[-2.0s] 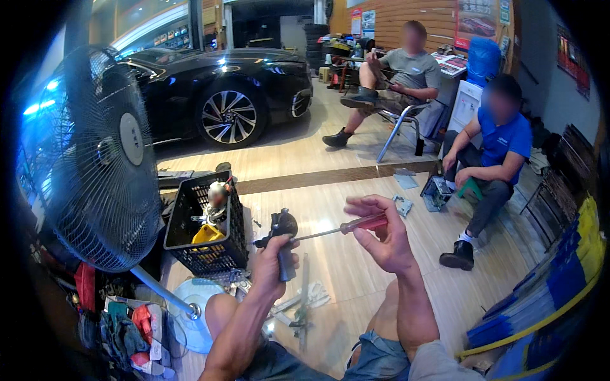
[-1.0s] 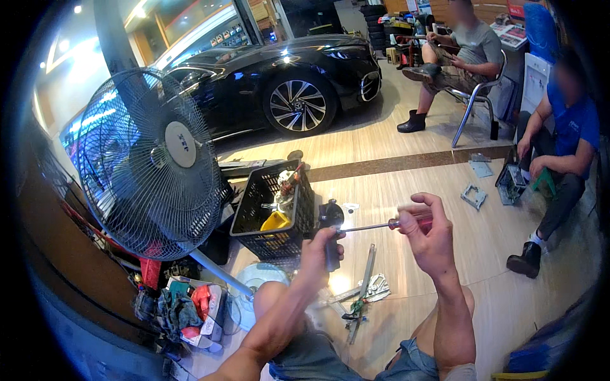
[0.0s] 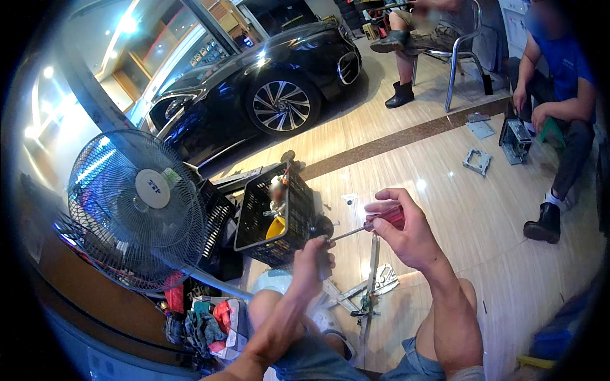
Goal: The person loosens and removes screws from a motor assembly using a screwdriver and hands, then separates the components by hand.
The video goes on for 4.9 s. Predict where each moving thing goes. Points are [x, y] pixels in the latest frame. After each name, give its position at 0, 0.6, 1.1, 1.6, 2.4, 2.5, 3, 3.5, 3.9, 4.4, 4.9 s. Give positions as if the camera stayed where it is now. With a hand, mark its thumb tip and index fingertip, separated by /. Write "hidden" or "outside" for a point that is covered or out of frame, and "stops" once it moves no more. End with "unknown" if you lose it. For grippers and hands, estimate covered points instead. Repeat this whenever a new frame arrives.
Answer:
black motor assembly: [320, 237] [314, 239] [315, 242] [307, 238] stops
red-handled screwdriver: [369, 226] [369, 226] [362, 229] [360, 228] [354, 230] stops
left hand: [319, 238]/[328, 238] [317, 240]/[325, 241] [316, 243]/[325, 244] [310, 239]/[318, 240] [305, 240]/[311, 241] [307, 240]/[312, 241] [310, 240]/[318, 243] [308, 241]/[316, 243] [309, 242]/[316, 243] [307, 242]/[312, 242] [310, 246]/[314, 241]
right hand: [375, 216]/[381, 197] [375, 217]/[380, 200] [372, 219]/[377, 204] [368, 222]/[374, 205] [364, 226]/[368, 208] [364, 223]/[369, 206] [365, 224]/[369, 207] [364, 228]/[373, 219] [361, 224]/[372, 214] [364, 227]/[370, 218] [363, 228]/[377, 222]

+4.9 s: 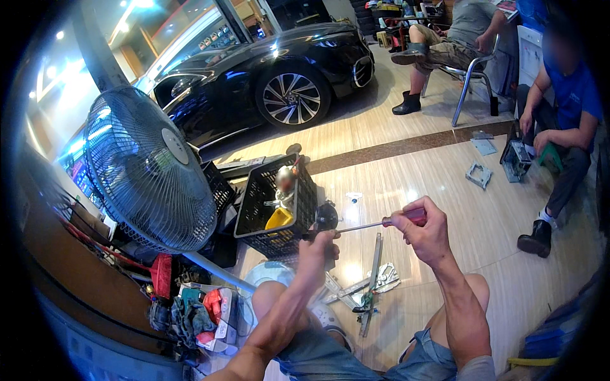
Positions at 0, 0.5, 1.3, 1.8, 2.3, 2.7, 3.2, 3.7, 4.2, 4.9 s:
black motor assembly: [325, 227] [320, 223] [322, 222] [313, 222] [327, 224] [333, 220] [341, 225] [318, 227] [315, 227] [326, 229]
red-handled screwdriver: [386, 222] [384, 221] [386, 222] [380, 227] [388, 221] [408, 218] [428, 226] [398, 225] [398, 222] [404, 224]
left hand: [332, 234]/[334, 231] [329, 231]/[326, 224] [329, 232]/[328, 224] [322, 230]/[321, 222] [340, 235]/[338, 227] [343, 223]/[343, 213] [327, 223]/[333, 225] [303, 214]/[329, 214] [298, 215]/[326, 212] [313, 218]/[337, 214]
right hand: [394, 217]/[406, 213] [394, 215]/[399, 208] [397, 214]/[401, 213] [392, 228]/[395, 222] [408, 211]/[407, 193] [424, 200]/[421, 188] [426, 197]/[422, 187] [419, 209]/[421, 188] [422, 212]/[423, 185] [428, 212]/[425, 190]

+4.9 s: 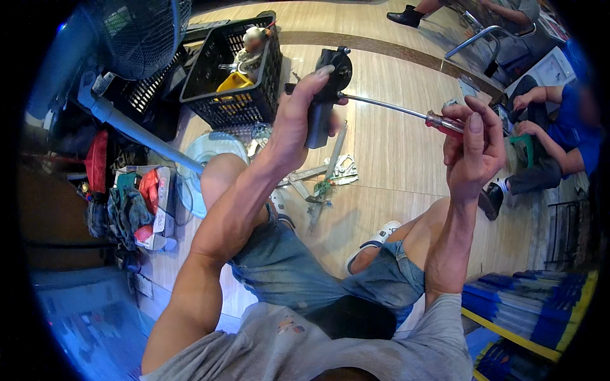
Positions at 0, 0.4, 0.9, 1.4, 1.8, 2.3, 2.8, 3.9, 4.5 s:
red-handled screwdriver: [430, 118] [432, 118] [436, 117] [445, 119] [448, 113] [443, 113] [440, 112] [435, 113] [424, 116]
left hand: [317, 72]/[340, 79] [326, 75]/[340, 87] [341, 111]/[348, 101] [349, 103]/[344, 104] [353, 109]/[347, 100] [353, 108]/[346, 101] [353, 106]/[351, 103] [349, 107]/[344, 90] [337, 103]/[334, 88]
right hand: [464, 119]/[466, 96] [465, 115]/[466, 97] [473, 117]/[485, 93] [478, 124]/[488, 98] [484, 128]/[494, 109] [478, 128]/[487, 110] [477, 128]/[483, 110] [475, 119]/[464, 114] [448, 123]/[450, 108]

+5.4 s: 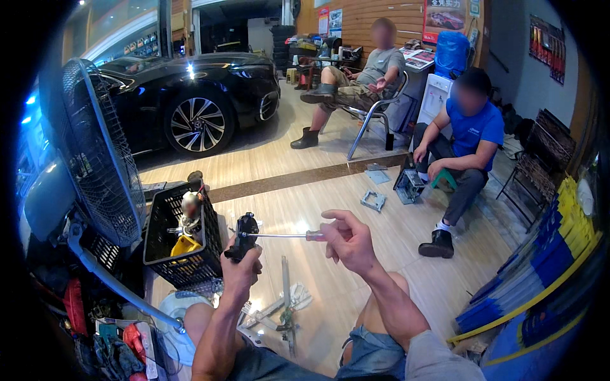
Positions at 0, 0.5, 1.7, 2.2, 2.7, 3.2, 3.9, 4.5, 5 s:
black motor assembly: [244, 240] [250, 241] [251, 241] [249, 240] [250, 241] [250, 241] [250, 240] [251, 237] [253, 249]
red-handled screwdriver: [311, 236] [315, 234] [316, 236] [314, 236] [316, 237] [316, 236] [318, 236] [319, 233] [324, 231]
left hand: [258, 248]/[253, 244] [265, 252]/[259, 243] [265, 252]/[259, 242] [263, 251]/[257, 241] [264, 252]/[259, 241] [264, 251]/[258, 244] [266, 251]/[258, 242] [266, 248]/[261, 234] [272, 251]/[267, 234]
right hand: [324, 228]/[322, 219] [332, 221]/[331, 208] [331, 228]/[329, 218] [327, 232]/[330, 214] [332, 227]/[333, 209] [333, 227]/[335, 210] [332, 230]/[338, 209] [330, 235]/[340, 206] [353, 218]/[362, 198]

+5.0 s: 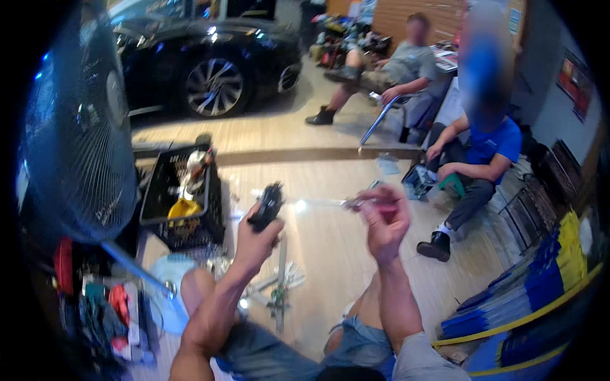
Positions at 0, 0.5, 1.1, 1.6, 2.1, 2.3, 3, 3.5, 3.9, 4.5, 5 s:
black motor assembly: [268, 208] [288, 200] [299, 206] stops
red-handled screwdriver: [349, 203] [344, 242] [322, 248] [327, 244] [330, 243] [331, 242] [330, 242] [330, 242] [331, 243] [332, 241] [378, 219]
left hand: [289, 213]/[286, 194] [297, 221]/[287, 187] [300, 228]/[291, 185] [305, 230]/[296, 189] [304, 231]/[296, 189] [305, 230]/[296, 189] [303, 230]/[296, 186] [304, 230]/[297, 188] [304, 230]/[298, 188] [304, 230]/[298, 189] [314, 231]/[312, 208]
right hand: [381, 196]/[394, 178] [336, 197]/[329, 200] [312, 202]/[308, 212] [311, 210]/[313, 204] [312, 211]/[311, 210] [312, 214]/[312, 207] [312, 214]/[313, 208] [313, 214]/[313, 205] [313, 213]/[311, 209] [320, 211]/[323, 198] [381, 178]/[386, 177]

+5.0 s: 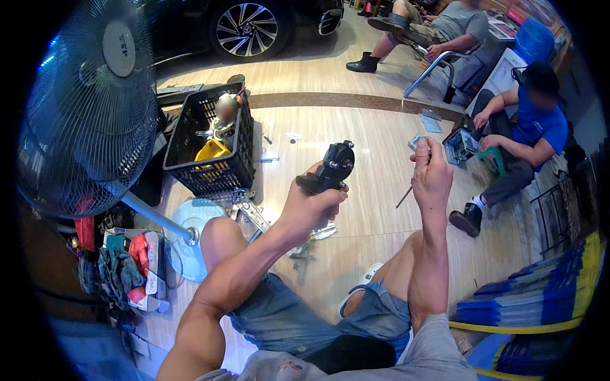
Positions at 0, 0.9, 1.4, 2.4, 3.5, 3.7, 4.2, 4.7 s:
black motor assembly: [330, 170] [318, 165] [319, 165] [320, 166] [306, 159] stops
red-handled screwdriver: [413, 186] [417, 162] [416, 161] [417, 162] [406, 157] [407, 155] [410, 158] [413, 157]
left hand: [342, 195]/[342, 168] [333, 188]/[329, 165] [335, 190]/[330, 163] [336, 190]/[331, 164] [325, 181]/[318, 154] [325, 180]/[317, 152] [323, 181]/[317, 149] [319, 184]/[309, 138]
right hand: [420, 141]/[424, 140] [473, 162]/[452, 152] [472, 162]/[451, 150] [472, 161]/[452, 152] [438, 153]/[438, 140] [440, 148]/[434, 138] [443, 150]/[440, 138] [446, 151]/[444, 137]

